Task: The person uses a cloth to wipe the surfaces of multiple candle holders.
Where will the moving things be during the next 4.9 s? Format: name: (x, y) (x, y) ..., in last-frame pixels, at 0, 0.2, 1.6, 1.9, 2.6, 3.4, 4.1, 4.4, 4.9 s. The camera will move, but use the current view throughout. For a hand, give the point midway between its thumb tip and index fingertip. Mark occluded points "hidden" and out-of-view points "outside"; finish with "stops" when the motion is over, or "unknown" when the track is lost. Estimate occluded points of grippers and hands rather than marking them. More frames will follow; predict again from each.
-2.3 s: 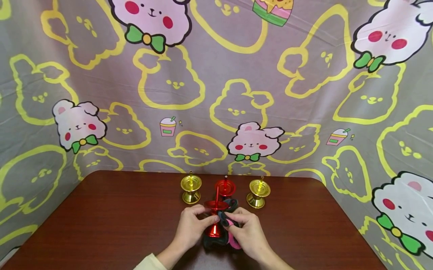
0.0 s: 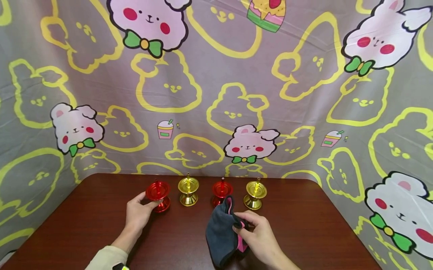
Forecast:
gold candle holder: (189, 191) (189, 191) (189, 191) (189, 191) (191, 191) (192, 197) (200, 225) (203, 228) (204, 227)
dark gray and pink cloth: (224, 232) (224, 233) (224, 234) (224, 235) (223, 236) (224, 235) (223, 218) (221, 220) (220, 221)
left hand: (156, 196) (153, 195) (150, 201) (175, 202) (187, 190) (192, 196) (204, 224) (206, 227) (208, 226)
right hand: (231, 223) (232, 224) (230, 227) (229, 228) (226, 231) (228, 225) (227, 206) (221, 210) (220, 218)

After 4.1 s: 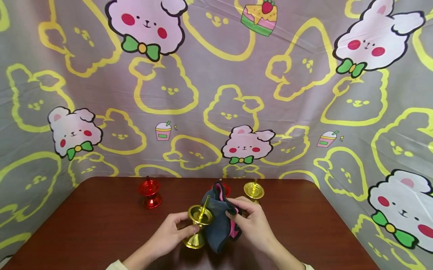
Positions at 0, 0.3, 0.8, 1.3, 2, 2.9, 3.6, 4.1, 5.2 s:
gold candle holder: (198, 225) (201, 228) (202, 227) (205, 230) (206, 228) (213, 227) (211, 232) (209, 230) (214, 230)
dark gray and pink cloth: (220, 218) (218, 220) (217, 221) (217, 222) (219, 223) (224, 224) (225, 229) (223, 229) (226, 227)
left hand: (201, 224) (204, 227) (206, 226) (210, 228) (213, 228) stops
right hand: (224, 206) (218, 210) (217, 218) (215, 223) (216, 224) (221, 215) (219, 223) (219, 228) (222, 220)

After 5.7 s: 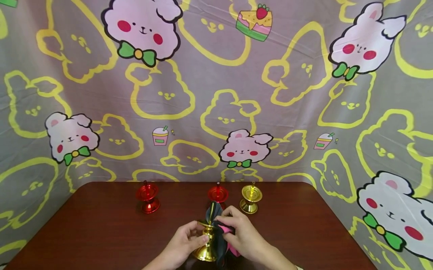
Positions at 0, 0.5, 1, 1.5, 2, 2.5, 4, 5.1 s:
left hand: (208, 236) (211, 236) (211, 230) (212, 233) (215, 237) (216, 238) (217, 240) (214, 232)

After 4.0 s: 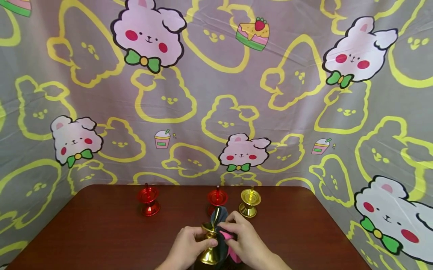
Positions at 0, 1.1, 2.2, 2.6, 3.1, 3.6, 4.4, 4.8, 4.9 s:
right hand: (217, 234) (223, 225) (219, 228) (220, 229) (217, 231) (222, 224) stops

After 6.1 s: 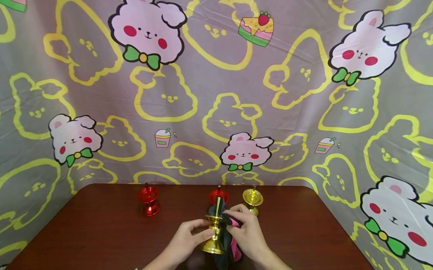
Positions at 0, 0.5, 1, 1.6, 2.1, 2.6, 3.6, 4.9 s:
gold candle holder: (215, 230) (214, 235) (214, 236) (209, 237) (208, 234) (207, 225) (209, 224) (212, 225)
left hand: (214, 229) (215, 235) (218, 236) (214, 241) (213, 236) (210, 224) (211, 221) (214, 225)
right hand: (224, 221) (220, 224) (223, 227) (218, 230) (218, 227) (225, 216) (219, 223) (218, 226)

